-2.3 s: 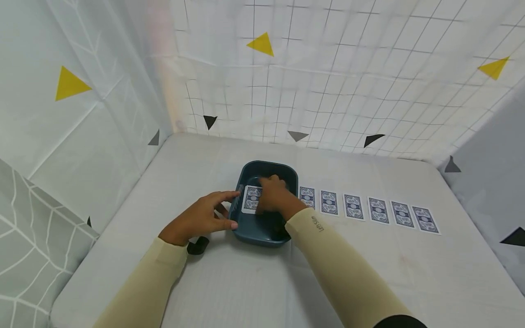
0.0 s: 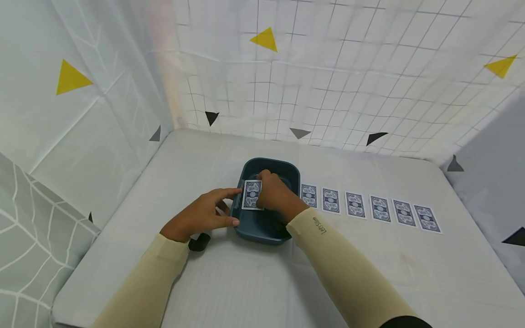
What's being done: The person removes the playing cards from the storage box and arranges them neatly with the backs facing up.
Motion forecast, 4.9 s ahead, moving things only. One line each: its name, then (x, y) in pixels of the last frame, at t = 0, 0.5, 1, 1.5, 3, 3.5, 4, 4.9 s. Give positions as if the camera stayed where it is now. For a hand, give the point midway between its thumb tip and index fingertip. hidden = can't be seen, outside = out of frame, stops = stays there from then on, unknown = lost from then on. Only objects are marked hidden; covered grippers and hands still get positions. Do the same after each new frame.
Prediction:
blue-backed playing card: (253, 194) (256, 186) (270, 176) (294, 180) (340, 225) stops
right hand: (263, 192) (265, 181) (280, 173) (305, 175) (347, 220) (346, 231) (343, 227) (321, 187)

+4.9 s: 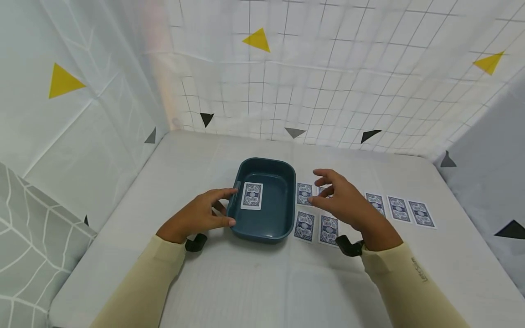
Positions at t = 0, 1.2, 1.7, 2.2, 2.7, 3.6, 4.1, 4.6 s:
right hand: (315, 185) (262, 169) (259, 178) (259, 191) (257, 193) (258, 193) (258, 191) (258, 184)

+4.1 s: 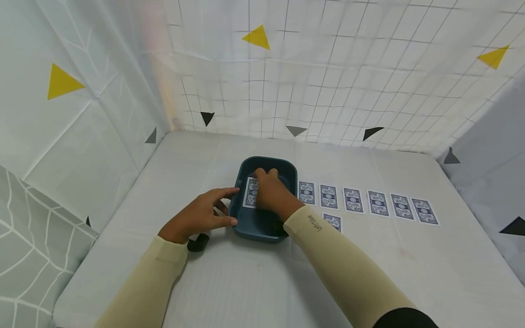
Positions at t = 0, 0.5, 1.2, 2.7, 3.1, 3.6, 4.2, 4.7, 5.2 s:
blue-backed playing card: (252, 192) (254, 188) (272, 175) (354, 205) (362, 223) (360, 232) stops
right hand: (259, 190) (259, 183) (278, 168) (360, 197) (366, 216) (363, 227) (360, 222) (334, 188) (292, 162)

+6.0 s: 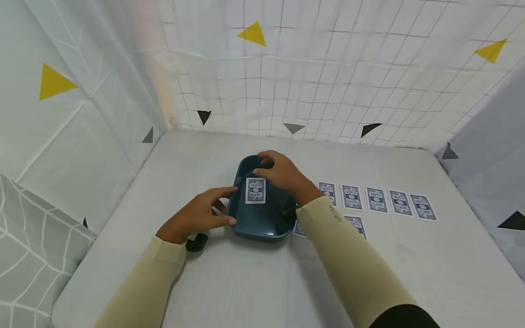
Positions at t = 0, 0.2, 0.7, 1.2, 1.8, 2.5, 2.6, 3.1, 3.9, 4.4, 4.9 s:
blue-backed playing card: (255, 190) (255, 190) (255, 190) (255, 190) (255, 189) (253, 187) (253, 187) (251, 184) (270, 171) (315, 167) (356, 172)
right hand: (261, 163) (260, 167) (263, 181) (265, 188) (265, 189) (264, 186) (265, 186) (261, 178) (283, 162) (328, 162) (368, 166)

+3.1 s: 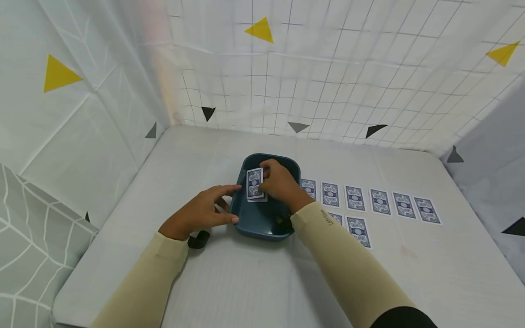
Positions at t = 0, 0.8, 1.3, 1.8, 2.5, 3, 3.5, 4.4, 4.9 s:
blue-backed playing card: (255, 183) (275, 170) (320, 167) (361, 173) (396, 197) (392, 224) (388, 232) stops
right hand: (264, 177) (287, 161) (333, 162) (374, 167) (409, 192) (404, 219) (401, 233) (380, 191) (347, 166)

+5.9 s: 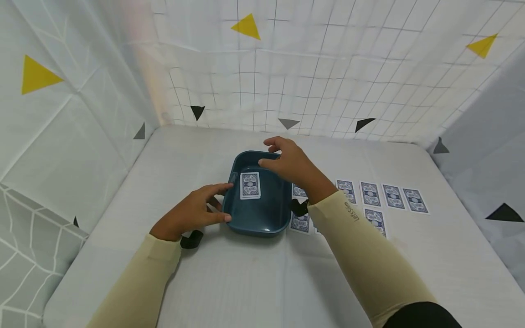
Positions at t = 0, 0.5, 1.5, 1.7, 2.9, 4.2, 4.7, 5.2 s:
blue-backed playing card: (250, 185) (250, 185) (250, 185) (250, 186) (249, 183) (263, 165) (287, 169) (314, 172)
right hand: (267, 153) (255, 167) (258, 182) (258, 182) (259, 183) (273, 161) (298, 164) (325, 168)

